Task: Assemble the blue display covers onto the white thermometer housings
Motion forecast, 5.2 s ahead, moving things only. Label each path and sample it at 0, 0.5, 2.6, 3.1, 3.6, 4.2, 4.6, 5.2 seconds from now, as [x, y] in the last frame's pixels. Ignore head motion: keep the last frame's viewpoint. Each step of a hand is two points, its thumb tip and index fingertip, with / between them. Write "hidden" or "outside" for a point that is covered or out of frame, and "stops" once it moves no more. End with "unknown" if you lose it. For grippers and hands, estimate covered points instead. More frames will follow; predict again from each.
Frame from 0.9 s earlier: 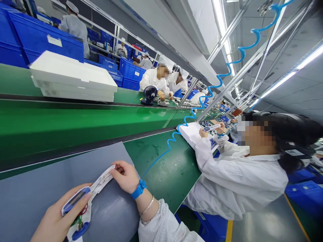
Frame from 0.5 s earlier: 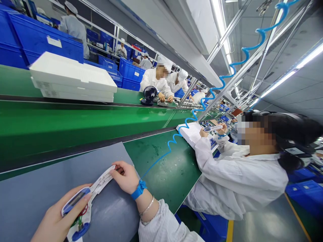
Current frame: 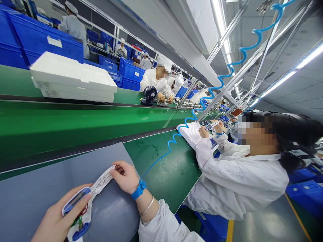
white thermometer housing with blue display cover: [87, 200] [87, 200] [178, 150] [180, 147] stops
white thermometer housing with blue display cover: hidden hidden outside [77, 159] [119, 167] [112, 194] outside outside
left hand: [89, 194]/[89, 187] [90, 193]/[89, 186] [81, 159]/[76, 154] unknown
right hand: [110, 172]/[110, 165] [110, 172]/[110, 165] [181, 157]/[180, 158] [177, 163]/[176, 165] [113, 194]/[113, 177] [120, 231]/[105, 218] [124, 239]/outside [130, 240]/outside

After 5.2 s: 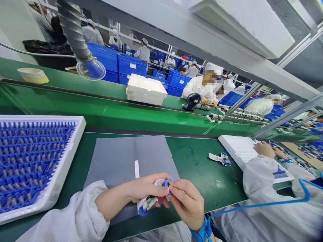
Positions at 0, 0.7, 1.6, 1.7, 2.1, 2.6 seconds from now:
white thermometer housing with blue display cover: [153, 196] [154, 197] [159, 190] [159, 190] [159, 182] [164, 178]
right hand: [172, 193]/[168, 189] [171, 197]/[171, 193] [175, 199]/[176, 196] [176, 199]/[177, 195] [173, 190]/[167, 179] [169, 187]/[167, 184]

